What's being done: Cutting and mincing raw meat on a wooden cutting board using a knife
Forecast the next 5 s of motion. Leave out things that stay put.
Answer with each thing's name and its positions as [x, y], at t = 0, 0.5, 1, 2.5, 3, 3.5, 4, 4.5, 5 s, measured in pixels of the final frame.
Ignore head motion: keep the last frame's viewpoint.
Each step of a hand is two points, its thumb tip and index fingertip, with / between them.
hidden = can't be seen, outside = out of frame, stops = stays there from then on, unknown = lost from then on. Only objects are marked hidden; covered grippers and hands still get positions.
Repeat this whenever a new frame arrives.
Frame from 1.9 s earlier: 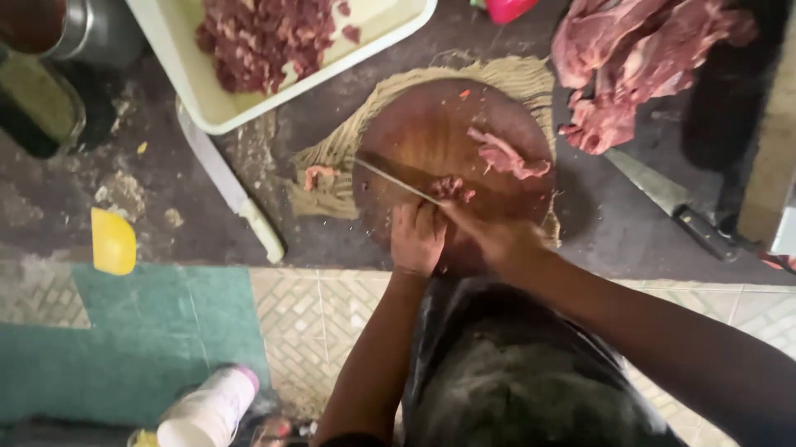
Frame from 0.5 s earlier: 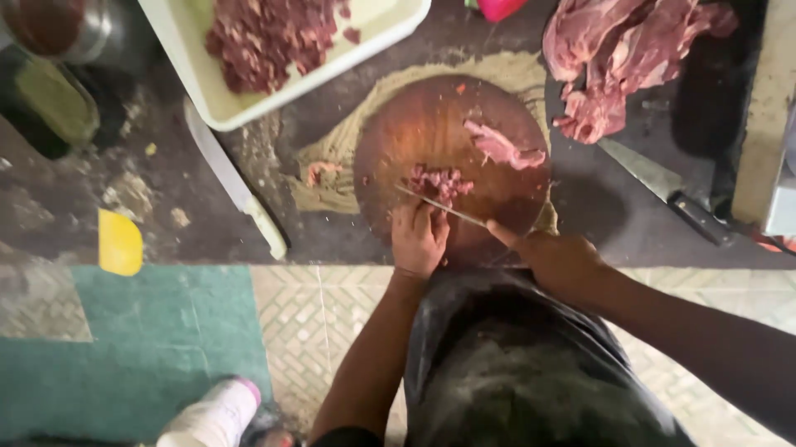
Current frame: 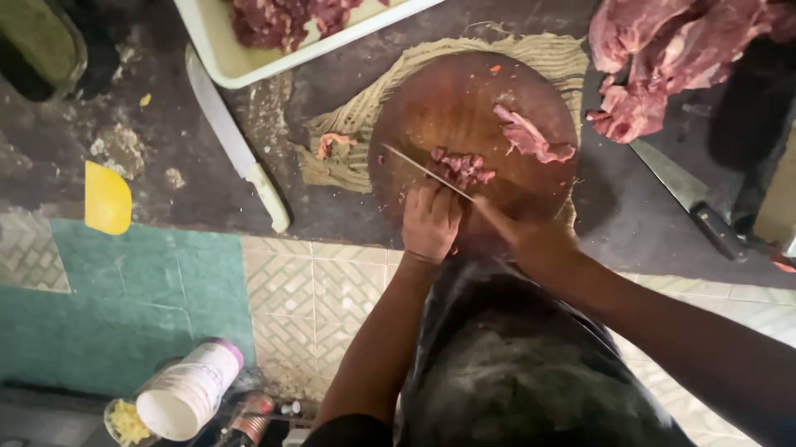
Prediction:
long knife with a white handle: [458, 191] [441, 177] [446, 178] [451, 199] [546, 249] [480, 213] [508, 220] [628, 226] [603, 224]
strip of raw meat: [530, 137] [530, 137] [530, 137] [530, 137] [530, 137] [530, 137] [530, 137] [559, 151] [499, 182]
left hand: [454, 195]/[452, 195] [456, 196]/[451, 195] [457, 199]/[456, 200] [456, 204]/[451, 200] [427, 189]/[428, 183] [467, 166]/[458, 147] outside [546, 144]/[542, 129] [512, 166]/[500, 157]
right hand: [496, 245]/[479, 200] [487, 227]/[463, 185] [493, 219]/[463, 192] [486, 224]/[485, 215] [574, 304]/[585, 295] [494, 252]/[503, 240] [547, 285]/[548, 267] [626, 276]/[630, 265] [613, 285]/[618, 269]

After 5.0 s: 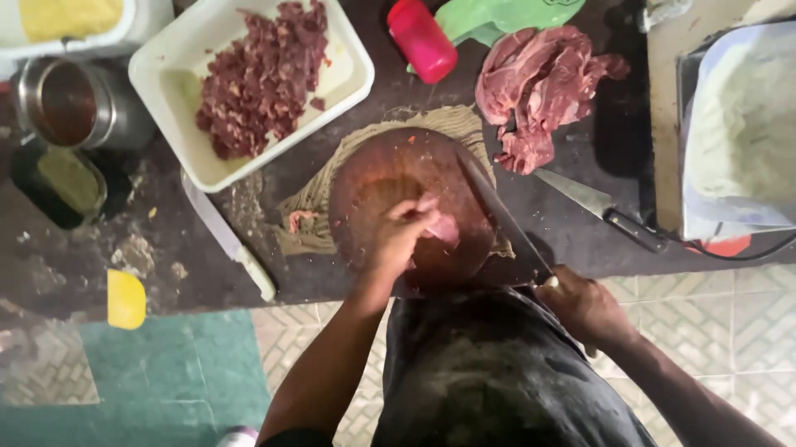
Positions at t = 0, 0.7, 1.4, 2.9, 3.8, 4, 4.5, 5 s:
long knife with a white handle: [524, 243] [492, 214] [496, 258] [480, 247] [534, 261] [563, 264] [474, 227] [433, 196]
strip of raw meat: [438, 225] [414, 209] [409, 214] [408, 222] [424, 215] [423, 231] [423, 199] [426, 196]
left hand: [441, 210]/[433, 205] [404, 209]/[404, 230] [421, 239]/[425, 223] [399, 204]/[390, 186] [425, 220]/[421, 213] [431, 240]/[426, 206] [429, 208]/[424, 198] [426, 203]/[428, 199]
right hand: [543, 294]/[546, 279] [505, 261]/[510, 242] [540, 300]/[532, 296] [511, 294]/[522, 277] [584, 297]/[561, 262] [606, 308]/[593, 273] [506, 270]/[496, 238] [468, 235]/[466, 213]

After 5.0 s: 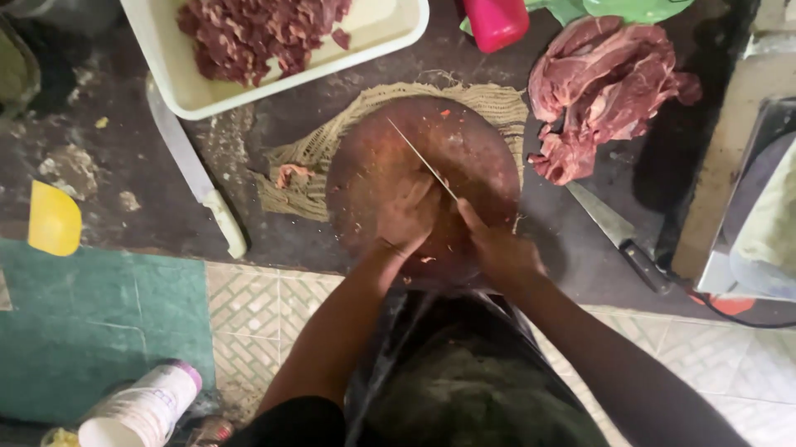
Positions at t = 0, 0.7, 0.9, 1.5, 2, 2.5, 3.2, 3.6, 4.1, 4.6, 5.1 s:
long knife with a white handle: [445, 186] [435, 188] [473, 238] [437, 202] [440, 227] [479, 268] [472, 261] [403, 209] [420, 236] [468, 277] [443, 223]
strip of raw meat: [439, 185] [435, 185] [434, 185] [431, 185] [426, 198] [427, 205] [420, 201] [424, 196] [418, 196] [415, 200] [398, 216]
left hand: [439, 194]/[442, 190] [433, 201]/[434, 192] [431, 199]/[433, 191] [427, 197]/[430, 190] [418, 207]/[419, 207] [418, 213]/[416, 202] [409, 220]/[403, 208] [399, 214]/[399, 212] [393, 222]/[391, 221] [379, 208]/[381, 201] [397, 257]/[354, 211]
right hand: [474, 238]/[475, 212] [468, 248]/[456, 213] [492, 284]/[483, 249] [470, 262]/[458, 222] [475, 270]/[452, 229] [498, 304]/[503, 272] [495, 311]/[491, 276] [436, 269]/[424, 235] [452, 283]/[434, 250] [507, 324]/[494, 285] [477, 258]/[468, 228]

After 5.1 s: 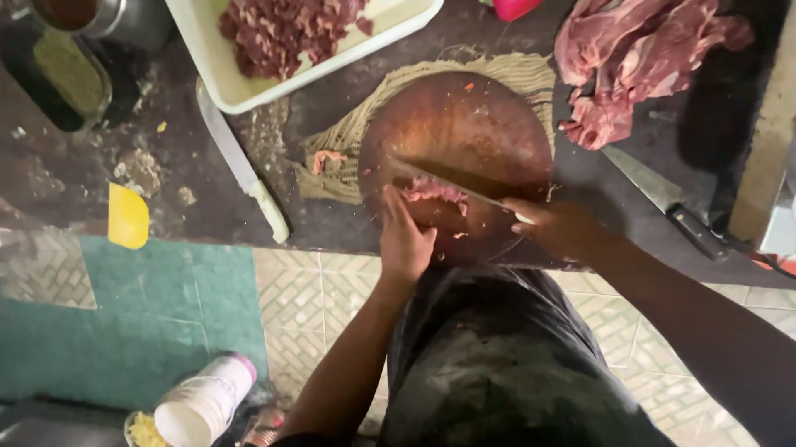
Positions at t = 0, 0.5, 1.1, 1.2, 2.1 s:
long knife with a white handle: [479, 196] [447, 234] [445, 169] [462, 187] [491, 232]
strip of raw meat: [434, 192] [422, 219] hidden hidden hidden
left hand: [435, 233]/[391, 190] [444, 233]/[426, 209] [254, 25]/[244, 11] [272, 43]/[262, 32] [272, 138]/[272, 134]
right hand: [516, 229]/[505, 200] [468, 279]/[468, 247] [458, 240]/[461, 192] [463, 239]/[468, 192] [489, 287]/[497, 258]

